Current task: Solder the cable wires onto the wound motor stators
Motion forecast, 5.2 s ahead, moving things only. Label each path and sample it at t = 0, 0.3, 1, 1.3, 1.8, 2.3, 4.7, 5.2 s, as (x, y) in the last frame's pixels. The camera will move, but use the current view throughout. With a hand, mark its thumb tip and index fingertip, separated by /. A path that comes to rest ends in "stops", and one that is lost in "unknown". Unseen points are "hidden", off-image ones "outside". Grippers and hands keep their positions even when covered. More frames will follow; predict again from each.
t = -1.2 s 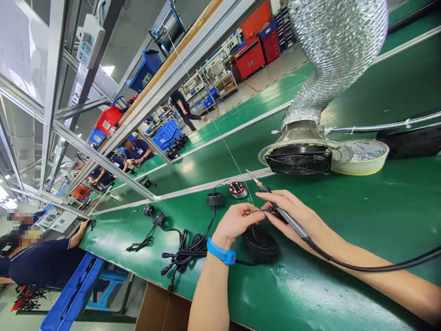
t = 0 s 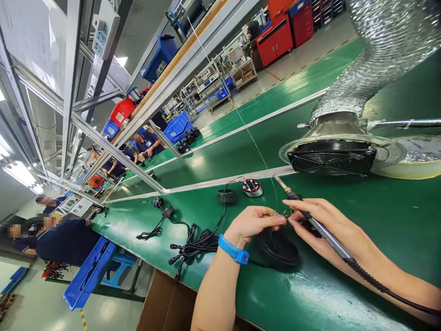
soldering iron: (320, 228) (336, 230) (348, 231) (335, 228) (383, 254) (369, 248) hidden hidden
left hand: (297, 222)/(280, 225) (296, 219)/(279, 223) (294, 217)/(281, 223) (293, 218)/(283, 224) (289, 217)/(279, 223) (290, 217)/(279, 223) (296, 224)/(278, 226) (293, 224)/(282, 234)
right hand: (292, 218)/(281, 203) (300, 220)/(292, 203) (306, 222)/(308, 202) (302, 221)/(303, 201) (341, 234)/(329, 238) (337, 232)/(327, 238) unknown

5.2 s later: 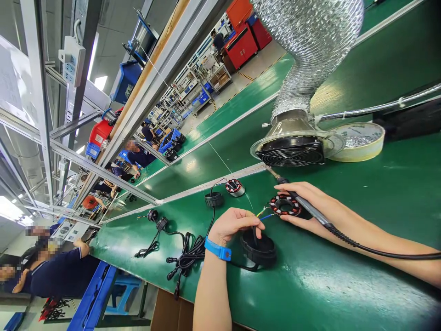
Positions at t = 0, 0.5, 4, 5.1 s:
left hand: (267, 220)/(264, 231) (267, 211)/(265, 223) (261, 218)/(253, 221) (275, 218)/(253, 219)

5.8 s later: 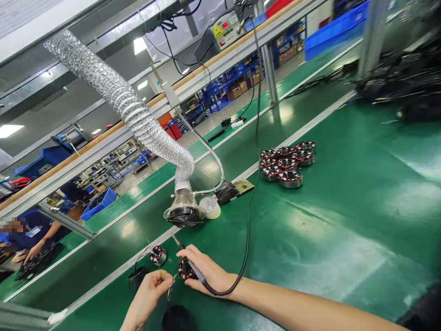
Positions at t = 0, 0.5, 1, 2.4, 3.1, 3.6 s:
soldering iron: (194, 268) (193, 270) (195, 268) (197, 264) (198, 269) (193, 257)
wound ring stator: (186, 268) (184, 270) (187, 269) (180, 274) (160, 262) (156, 205)
black round housing with cable: (178, 320) (174, 324) (174, 330) (166, 306) (149, 299) hidden
left hand: (179, 276)/(170, 287) (175, 270)/(175, 277) (173, 280)/(174, 296) (167, 269)/(165, 278) (165, 269)/(160, 271) (161, 208)/(159, 211)
right hand: (189, 286)/(175, 257) (188, 282)/(176, 258) (184, 277)/(177, 257) (184, 264)/(180, 248) (192, 262)/(179, 250) (196, 258)/(183, 249)

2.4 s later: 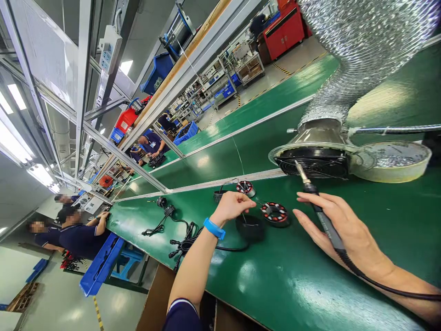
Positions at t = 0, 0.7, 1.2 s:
soldering iron: (325, 221) (320, 225) (312, 210)
wound ring stator: (275, 214) (249, 194) (251, 140)
black round housing with cable: (251, 227) (233, 214) hidden
left hand: (259, 204)/(253, 209) (253, 202)/(247, 202) (256, 145)/(253, 148)
right hand: (295, 210)/(297, 193) (307, 213)/(291, 195) (315, 213)/(299, 195)

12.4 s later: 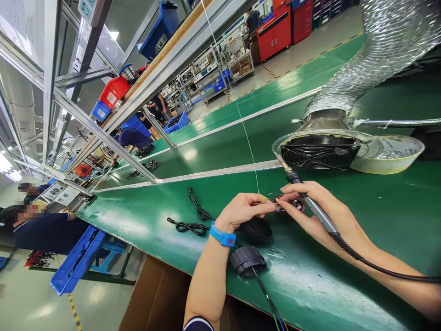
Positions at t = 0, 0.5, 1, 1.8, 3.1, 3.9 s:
soldering iron: (315, 208) (328, 206) (347, 211) (357, 205) (292, 201) (351, 211)
black round housing with cable: (255, 231) (254, 223) (253, 222) (254, 221) (257, 223) (251, 225)
left hand: (285, 208)/(273, 211) (266, 197)/(264, 200) (267, 196)/(263, 200) (266, 196)/(264, 200) (278, 193)/(264, 202) (272, 198)/(263, 206)
right hand: (282, 200)/(281, 194) (294, 190)/(286, 179) (308, 198)/(292, 199) (314, 193)/(298, 195) (277, 193)/(261, 182) (308, 194)/(297, 201)

